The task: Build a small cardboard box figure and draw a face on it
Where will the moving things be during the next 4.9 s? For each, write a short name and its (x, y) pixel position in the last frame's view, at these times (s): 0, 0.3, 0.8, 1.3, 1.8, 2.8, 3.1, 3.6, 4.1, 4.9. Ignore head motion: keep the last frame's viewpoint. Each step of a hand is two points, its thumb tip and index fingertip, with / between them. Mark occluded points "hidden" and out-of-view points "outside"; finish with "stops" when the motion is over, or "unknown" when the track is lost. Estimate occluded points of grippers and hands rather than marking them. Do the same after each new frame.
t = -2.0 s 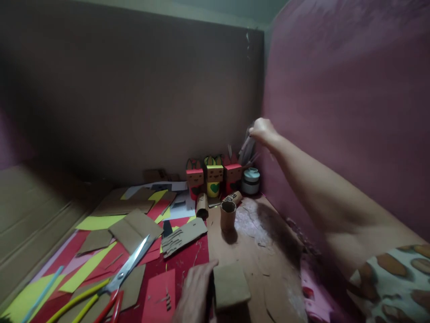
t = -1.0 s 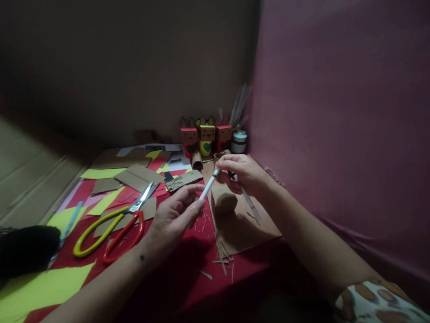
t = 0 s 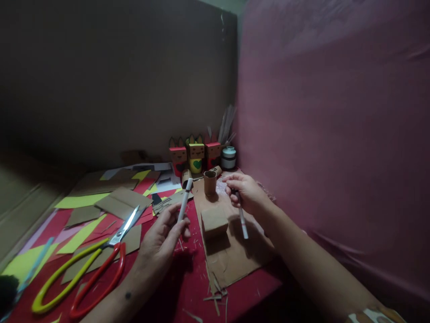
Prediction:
white pen with magenta band: (184, 204) (185, 203) (194, 208) (220, 239) (241, 263) (264, 275) (262, 259) (263, 254) (262, 255) (267, 261)
white pen with black band: (242, 216) (241, 221) (230, 219) stops
left hand: (188, 217)/(187, 205) (190, 218)/(188, 207) (198, 225)/(195, 210) (192, 221)/(192, 215) (208, 243)/(206, 253) (196, 231)/(189, 231) (193, 228)/(190, 228) (203, 236)/(201, 207) (210, 237)/(205, 208) (189, 230)/(186, 230)
right hand: (224, 184)/(225, 180) (222, 196)/(223, 189) (221, 199)/(213, 193) (208, 246)/(204, 251) (209, 261)/(210, 279) (237, 262)/(233, 271) (239, 244)/(235, 255) (241, 238)/(237, 245) (239, 241)/(235, 243) (242, 248)/(241, 236)

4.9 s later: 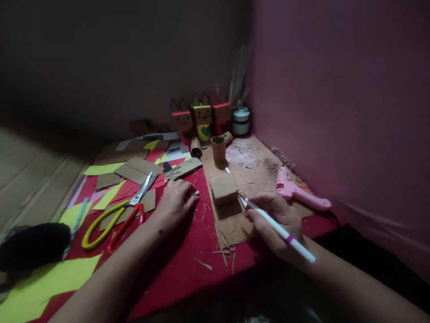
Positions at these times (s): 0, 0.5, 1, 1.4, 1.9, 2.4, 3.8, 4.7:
white pen with magenta band: (276, 227) (277, 224) (280, 192) (248, 212) (250, 217) stops
small cardboard box: (224, 189) (224, 189) (219, 188) (212, 195) (213, 198) stops
left hand: (197, 194)/(195, 195) (218, 205)/(211, 171) (219, 195)/(210, 174) (211, 204)/(205, 183) (209, 205)/(205, 182) (209, 206)/(206, 180) (211, 204)/(209, 185) (211, 205)/(209, 185)
right hand: (249, 213)/(248, 202) (251, 208)/(249, 198) (239, 184)/(238, 176) (218, 199)/(213, 194) (218, 205)/(214, 205) stops

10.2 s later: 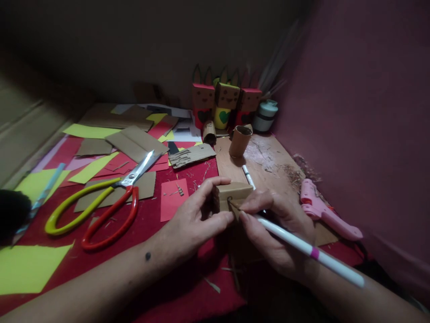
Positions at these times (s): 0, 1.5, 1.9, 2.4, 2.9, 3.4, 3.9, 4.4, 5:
white pen with magenta band: (298, 243) (304, 243) (302, 244) (300, 245) (305, 247) stops

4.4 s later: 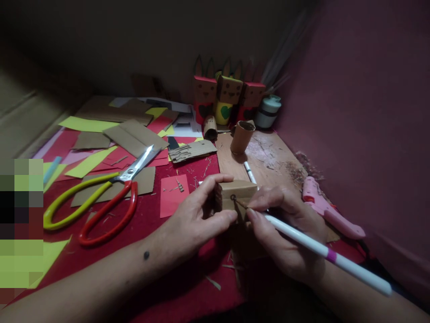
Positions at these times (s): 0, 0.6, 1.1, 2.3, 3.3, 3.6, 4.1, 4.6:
white pen with magenta band: (313, 246) (311, 245) (309, 244) (312, 247) (312, 245) (314, 246) (314, 247) (326, 242)
right hand: (249, 212)/(254, 216) (249, 213)/(253, 216) (248, 212)/(251, 214) (249, 212)/(254, 215) (248, 210)/(253, 213) (249, 211)/(254, 214) (250, 213)/(254, 216) (257, 213)/(266, 219)

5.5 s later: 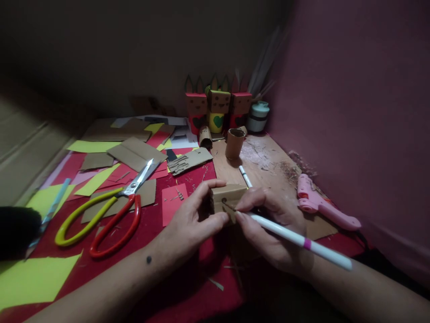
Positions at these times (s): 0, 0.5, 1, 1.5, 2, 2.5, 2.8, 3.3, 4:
white pen with magenta band: (290, 236) (286, 234) (288, 235) (295, 233) (298, 235) (300, 237) (284, 212) (282, 202) (277, 210)
small cardboard box: (228, 202) (228, 202) (228, 203) (229, 203) (228, 203) (223, 206) (215, 202) (205, 195) (207, 197)
left hand: (232, 211)/(227, 186) (231, 212)/(226, 187) (232, 215)/(226, 187) (232, 214)/(228, 187) (232, 214)/(227, 188) (237, 223)/(226, 186) (234, 215)/(221, 186) (221, 196)/(211, 180) (222, 198)/(213, 183)
right hand: (238, 215)/(242, 217) (234, 212)/(240, 214) (237, 213)/(243, 217) (242, 214)/(249, 219) (242, 216)/(248, 220) (242, 223)/(250, 226) (236, 209)/(241, 208) (234, 193)/(238, 192) (230, 198)/(233, 198)

